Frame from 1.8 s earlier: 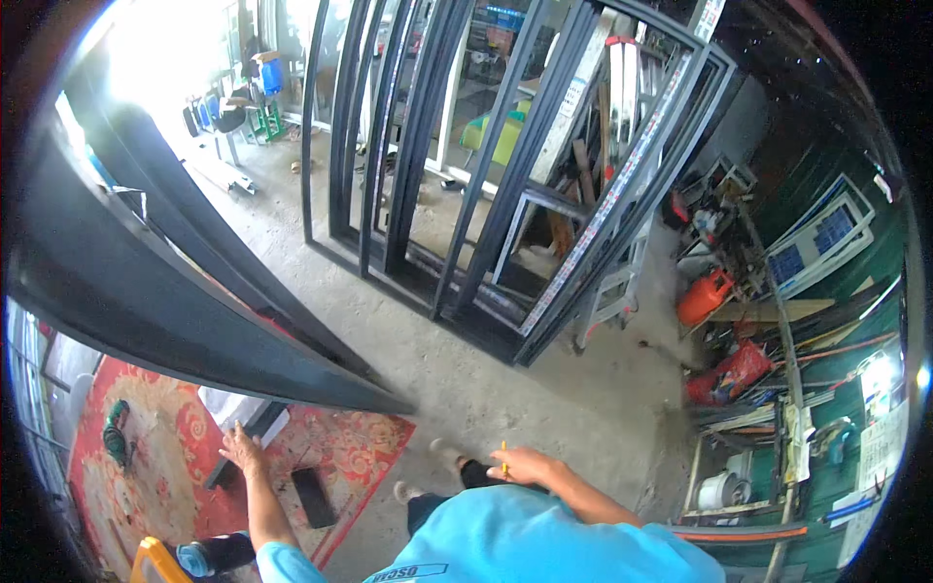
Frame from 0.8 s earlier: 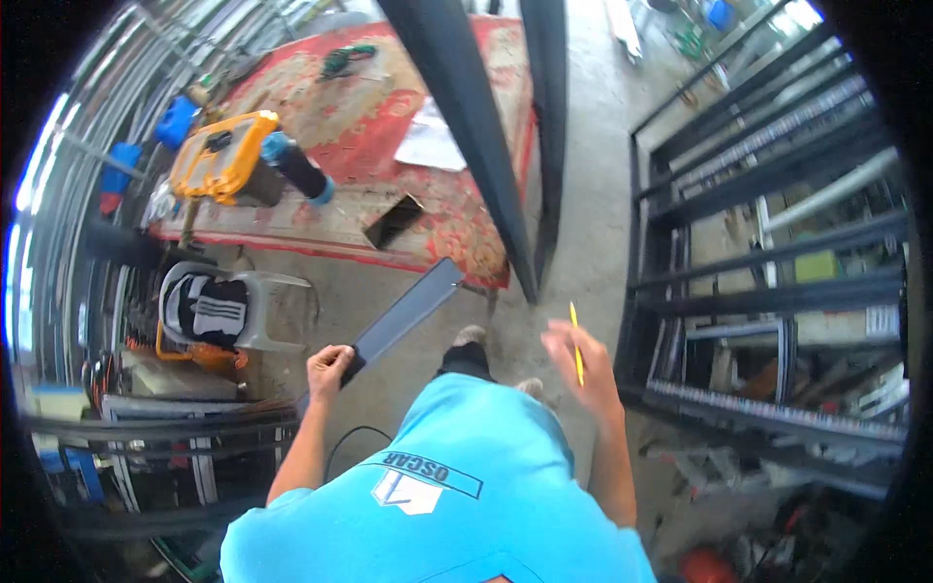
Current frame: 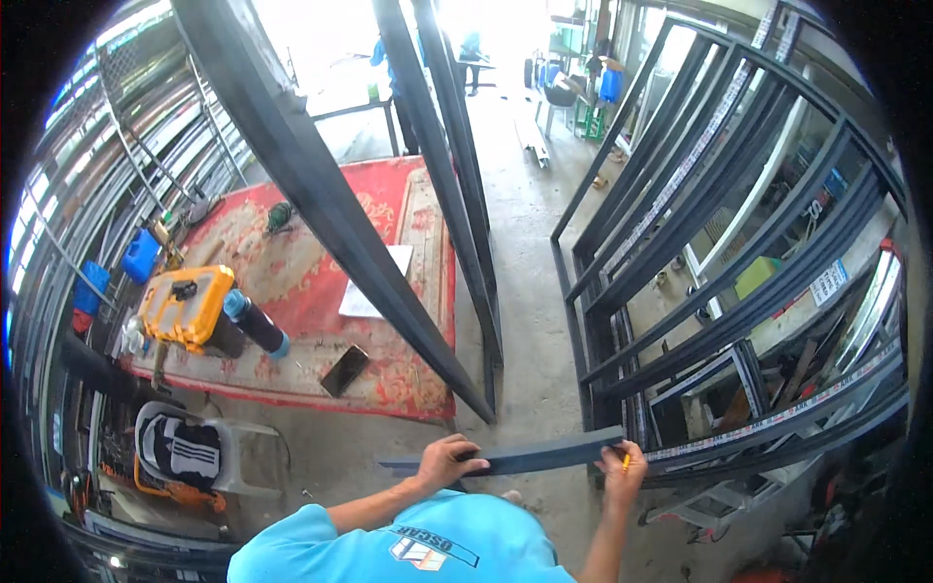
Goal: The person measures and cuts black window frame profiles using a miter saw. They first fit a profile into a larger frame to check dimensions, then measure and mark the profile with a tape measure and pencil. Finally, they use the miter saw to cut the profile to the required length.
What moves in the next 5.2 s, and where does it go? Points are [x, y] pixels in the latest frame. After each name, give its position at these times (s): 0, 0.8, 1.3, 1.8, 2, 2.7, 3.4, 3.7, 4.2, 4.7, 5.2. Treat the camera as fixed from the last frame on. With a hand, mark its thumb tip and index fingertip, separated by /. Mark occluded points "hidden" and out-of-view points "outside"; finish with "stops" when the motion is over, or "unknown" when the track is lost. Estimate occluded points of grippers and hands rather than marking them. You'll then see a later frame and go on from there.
short black frame profile with orange strip: [510, 458] [612, 498] [642, 492] [728, 332] [707, 276] [853, 346] [873, 259] [871, 243] [872, 239] [875, 252] [878, 257]
yellow pencil: [625, 463] [687, 482] [722, 491] [663, 433] [637, 409] [837, 449] [892, 367] [897, 360] stops
left hand: [484, 463]/[475, 448] [596, 495]/[595, 476] [617, 479]/[610, 472] [678, 343]/[668, 354] [684, 285]/[687, 306] [841, 343]/[854, 332] [824, 184]/[818, 171] [823, 170]/[821, 162] [823, 163]/[824, 167] [833, 196]/[834, 198] [838, 206]/[838, 207]
right hand: [606, 448]/[611, 445] [696, 531]/[695, 529] [709, 510]/[713, 510] [636, 407]/[635, 397] [629, 397]/[621, 392] [857, 428]/[860, 407] unknown

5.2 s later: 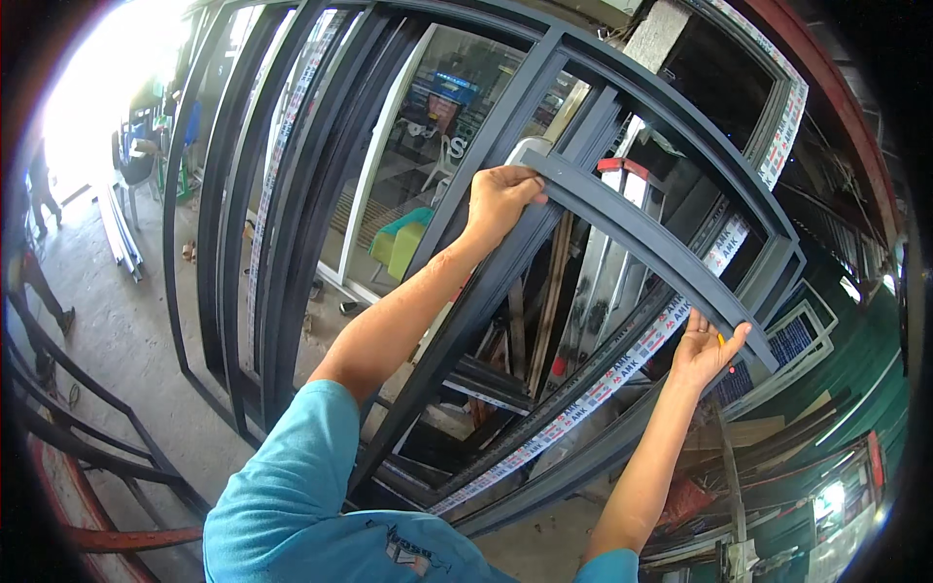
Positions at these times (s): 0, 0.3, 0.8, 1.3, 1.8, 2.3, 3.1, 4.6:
short black frame profile with orange strip: [652, 243] [655, 240] [649, 218] [634, 213] [627, 225] [616, 233] [630, 217] [635, 221]
yellow pencil: [722, 343] [721, 342] [713, 312] [697, 298] [681, 307] [664, 316] [684, 286] [744, 348]
left hand: [541, 182]/[538, 177] [528, 194]/[533, 182] [571, 151]/[563, 163] [544, 143]/[545, 153] [522, 136]/[531, 141] [518, 139]/[526, 144] [521, 138]/[525, 143] [504, 128]/[529, 134]
right hand: [749, 325]/[729, 300] [751, 325]/[729, 299] [736, 289]/[714, 267] [719, 274]/[690, 261] [699, 286]/[669, 275] [682, 294]/[654, 284] [701, 262]/[673, 255] [743, 331]/[729, 334]

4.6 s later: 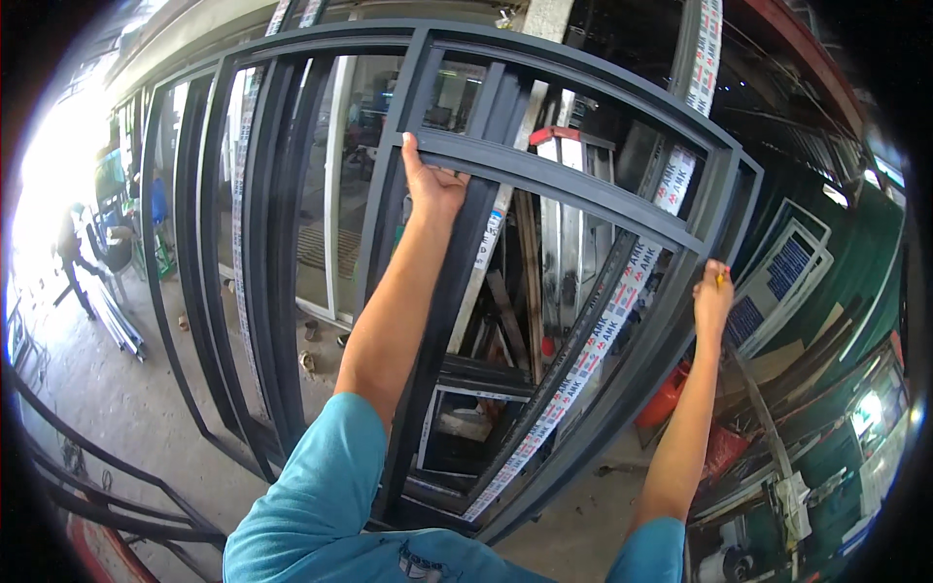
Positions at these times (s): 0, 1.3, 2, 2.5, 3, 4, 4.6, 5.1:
yellow pencil: [720, 277] [696, 254] [707, 254] hidden hidden [708, 257] [699, 254] [690, 251]
left hand: [404, 133]/[435, 131] [385, 128]/[409, 125] [379, 136]/[423, 127] [405, 137]/[432, 136] [388, 128]/[426, 130] [380, 130]/[416, 125] [362, 128]/[394, 129] [346, 121]/[376, 122]
right hand: [713, 260]/[700, 268] [673, 237]/[662, 234] [686, 244]/[675, 237] [699, 246]/[684, 244] [703, 246]/[692, 246] [685, 246]/[671, 242] [678, 238]/[661, 238] [670, 237]/[653, 235]

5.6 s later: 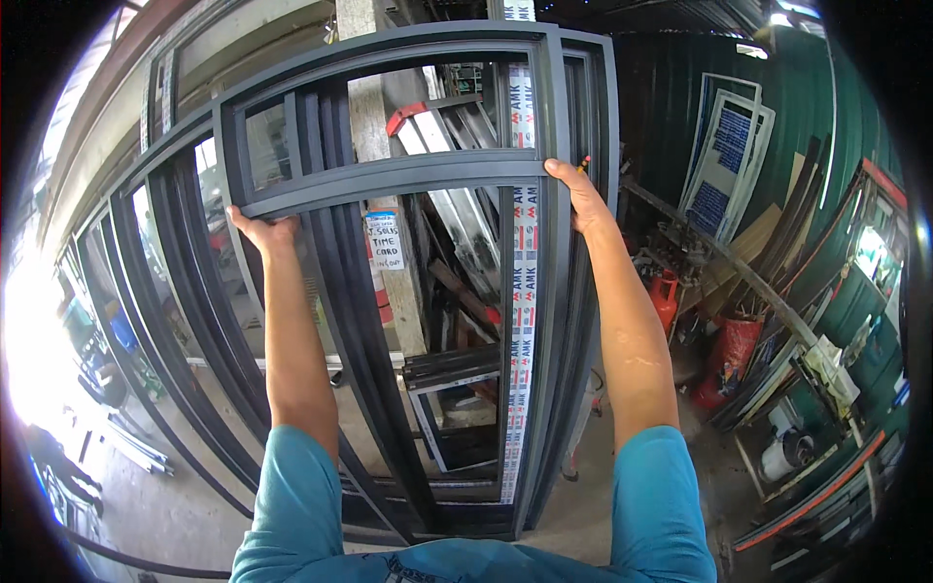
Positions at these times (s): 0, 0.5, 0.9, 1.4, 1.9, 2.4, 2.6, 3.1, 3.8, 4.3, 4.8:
short black frame profile with orange strip: [394, 175] [395, 176] [411, 168] [396, 177] [403, 175] [401, 173] [399, 172] [397, 173] [395, 177] [403, 170] [399, 166]
yellow pencil: [585, 163] [609, 164] [613, 165] [609, 182] [600, 176] [596, 176] [593, 175] [594, 170] [567, 213] [584, 215] [589, 216]
left hand: [227, 208]/[256, 190] [238, 226]/[269, 188] [259, 243]/[270, 238] [241, 204]/[257, 202] [238, 206]/[254, 207] [230, 208]/[245, 206] [227, 208]/[247, 207] [228, 212]/[256, 213] [251, 211]/[282, 205] [263, 199]/[281, 187] [260, 200]/[284, 188]
right hand: [549, 163]/[535, 170] [582, 160]/[570, 168] [586, 156]/[574, 165] [579, 180]/[567, 180] [567, 171]/[553, 177] [561, 171]/[543, 174] [559, 171]/[541, 175] [561, 165]/[545, 173] [596, 169]/[576, 178] [614, 165]/[594, 168] [618, 164]/[597, 167]

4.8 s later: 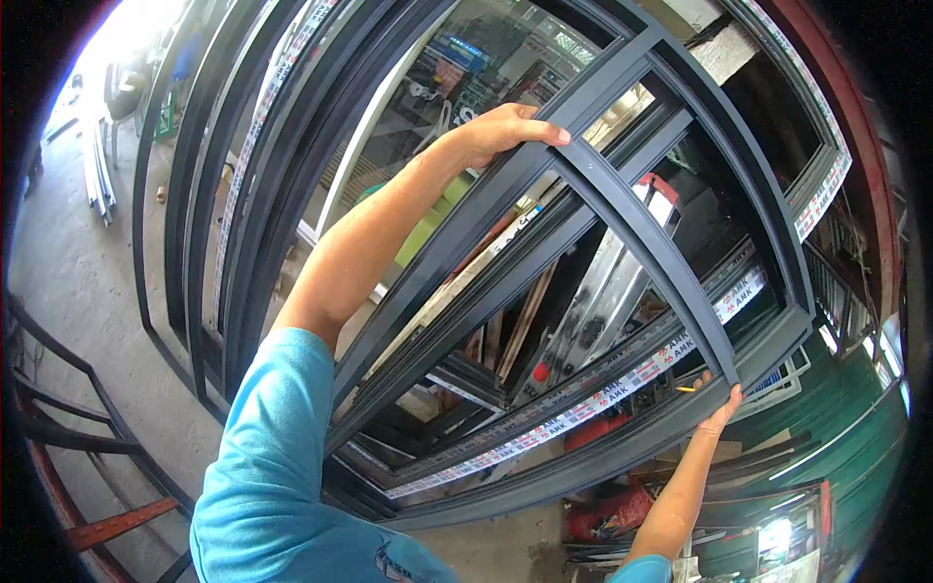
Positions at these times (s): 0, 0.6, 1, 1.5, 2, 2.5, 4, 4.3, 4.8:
yellow pencil: [688, 389] [692, 416] [694, 436] [480, 582] outside outside hidden hidden hidden
left hand: [565, 138]/[560, 138] [548, 118]/[551, 129] [509, 80]/[521, 95] [537, 135]/[544, 148] [481, 501]/[475, 491] [417, 544]/[405, 540] [319, 567]/[310, 571] [324, 531]/[314, 531] outside
right hand: [738, 385]/[720, 367] [737, 382]/[719, 369] [716, 405]/[705, 401] [477, 562]/[468, 574] outside [475, 573]/[465, 581] outside/[431, 582] outside/[412, 582] outside

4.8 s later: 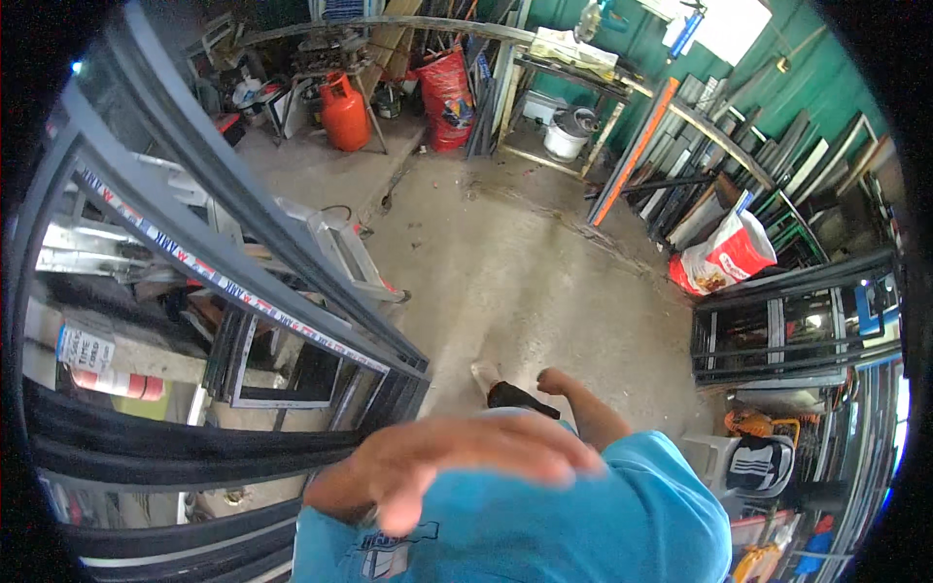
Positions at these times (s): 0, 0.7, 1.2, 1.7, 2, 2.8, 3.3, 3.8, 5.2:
long black frame profile with orange strip: [634, 150] [634, 150] [634, 150] [634, 150] [634, 150] [643, 153] [653, 159] [659, 134] [531, 100]
yellow pencil: hidden hidden hidden [629, 195] [663, 127] [671, 120] [679, 129] hidden [586, 137]
left hand: [360, 516]/[566, 475] [747, 223]/[776, 243] [677, 88]/[681, 117] [557, 138]/[553, 142] [566, 124]/[557, 126] [582, 108]/[573, 112] [577, 108]/[570, 112] [602, 102]/[597, 103] [543, 60]/[556, 68]
right hand: [537, 391]/[537, 381] [564, 372]/[562, 371] [579, 346]/[577, 347] [620, 186]/[618, 190] [655, 119]/[658, 121] [662, 117]/[668, 116] [669, 123]/[677, 126] [665, 99]/[676, 97] [582, 146]/[579, 139]

